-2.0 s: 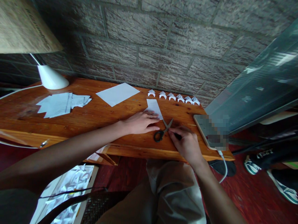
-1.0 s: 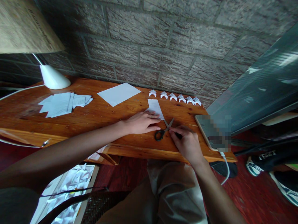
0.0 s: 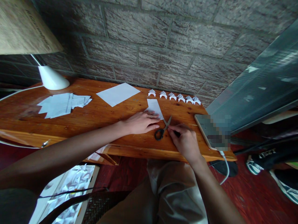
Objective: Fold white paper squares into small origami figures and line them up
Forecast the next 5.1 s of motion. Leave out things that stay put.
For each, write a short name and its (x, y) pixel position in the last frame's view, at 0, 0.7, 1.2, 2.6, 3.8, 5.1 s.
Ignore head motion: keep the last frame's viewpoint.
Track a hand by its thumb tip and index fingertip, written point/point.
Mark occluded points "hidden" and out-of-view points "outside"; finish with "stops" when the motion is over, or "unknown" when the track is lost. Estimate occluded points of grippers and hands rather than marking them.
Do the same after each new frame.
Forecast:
white paper folded into a triangle: (156, 116) (156, 116) (156, 116) (156, 116) (156, 116) (153, 122)
left hand: (158, 127)/(161, 121) (158, 126)/(162, 121) (158, 126)/(162, 121) (158, 127)/(162, 121) (157, 126)/(161, 122) (153, 123)/(157, 114)
right hand: (171, 129)/(167, 127) (170, 126)/(166, 125) (172, 128)/(168, 127) (171, 125)/(167, 124) (171, 123)/(168, 122) (163, 129)/(161, 129)

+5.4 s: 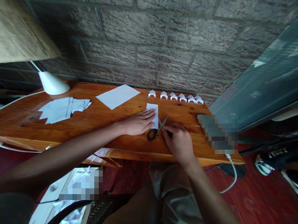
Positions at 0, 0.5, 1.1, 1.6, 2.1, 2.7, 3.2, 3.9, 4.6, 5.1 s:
black-handled scissors: (161, 128) (161, 127) (161, 125) (163, 128) (161, 126) (162, 125) (160, 123) (162, 122) (168, 125) (168, 125)
left hand: (153, 126)/(157, 115) (153, 125)/(156, 115) (154, 125)/(157, 115) (153, 124)/(157, 117) (154, 122)/(157, 115) (153, 122)/(157, 115) (153, 123)/(157, 116) (153, 123)/(157, 116) (155, 127)/(158, 111) (152, 116)/(156, 115)
right hand: (164, 129)/(161, 129) (165, 128)/(162, 127) (165, 126)/(162, 125) (167, 129)/(163, 128) (165, 128)/(162, 127) (165, 127)/(163, 126) (164, 124)/(161, 124) (166, 122)/(164, 123) (171, 125)/(168, 124) (173, 126)/(169, 124)

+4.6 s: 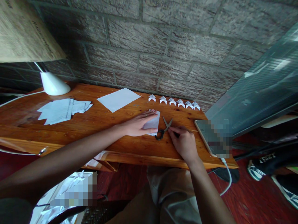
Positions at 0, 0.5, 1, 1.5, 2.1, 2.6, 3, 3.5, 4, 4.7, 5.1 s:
black-handled scissors: (167, 129) (167, 129) (163, 127) (161, 121) (159, 121) (160, 121) (160, 120) (167, 120) (171, 120) stops
white paper strip: (153, 121) (152, 118) (152, 117) (153, 118) (153, 118) (153, 118) (153, 118) (148, 110) (132, 107) (127, 99) (129, 100)
left hand: (155, 131)/(158, 115) (152, 120)/(155, 119) (152, 113)/(156, 113) (152, 119)/(155, 116) (151, 122)/(155, 119) (151, 122)/(156, 120) (151, 122)/(156, 120) (152, 120)/(153, 115) (139, 113)/(137, 107) (131, 111)/(132, 106) (132, 106)/(132, 97)
right hand: (170, 129)/(167, 127) (172, 130)/(168, 128) (167, 127)/(163, 126) (163, 122)/(161, 122) (162, 120)/(161, 121) (163, 120)/(161, 121) (165, 119)/(163, 120) (170, 119)/(169, 119) (174, 120)/(172, 119) (175, 119)/(171, 116) (174, 119)/(171, 116)

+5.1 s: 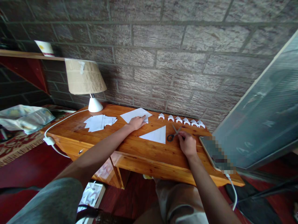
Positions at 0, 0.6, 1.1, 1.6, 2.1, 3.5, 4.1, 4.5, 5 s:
black-handled scissors: (176, 133) (176, 133) (130, 127) (117, 129) stops
white paper folded into a triangle: (157, 135) (157, 135) (157, 135) (154, 132) (158, 160) (157, 120) (154, 125) (152, 124) (156, 124)
white paper strip: (143, 118) (109, 104) (99, 125) hidden hidden hidden hidden hidden hidden
left hand: (146, 123)/(146, 115) (101, 110)/(102, 107) (105, 127)/(105, 126) (101, 124)/(102, 120) (104, 126)/(107, 121) (161, 114)/(162, 116) (155, 113)/(154, 113) (153, 113)/(152, 113) (152, 112)/(151, 111)
right hand: (180, 134)/(178, 132) (179, 134)/(177, 131) (136, 127)/(133, 125) (141, 134)/(141, 128) (170, 168)/(163, 164) (165, 125)/(164, 123) (163, 127)/(163, 128) (162, 129)/(162, 128) (165, 125)/(165, 125)

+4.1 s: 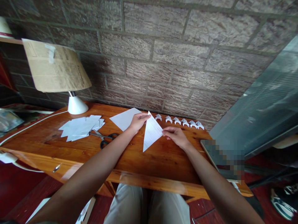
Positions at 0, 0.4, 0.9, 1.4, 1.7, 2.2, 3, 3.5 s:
left hand: (152, 116)/(151, 115) (149, 115)/(148, 115) (149, 114)/(147, 113) (148, 112)/(146, 112) (148, 113)/(147, 113) (148, 114)/(147, 113) (155, 121)/(154, 119) (152, 115)/(154, 118)

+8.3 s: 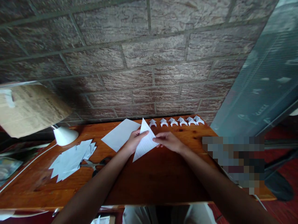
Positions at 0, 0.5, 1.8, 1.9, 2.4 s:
white paper folded into a triangle: (145, 141) (145, 144) (147, 154) stops
left hand: (149, 133)/(149, 132) (145, 129)/(145, 128) (150, 133)/(149, 132) stops

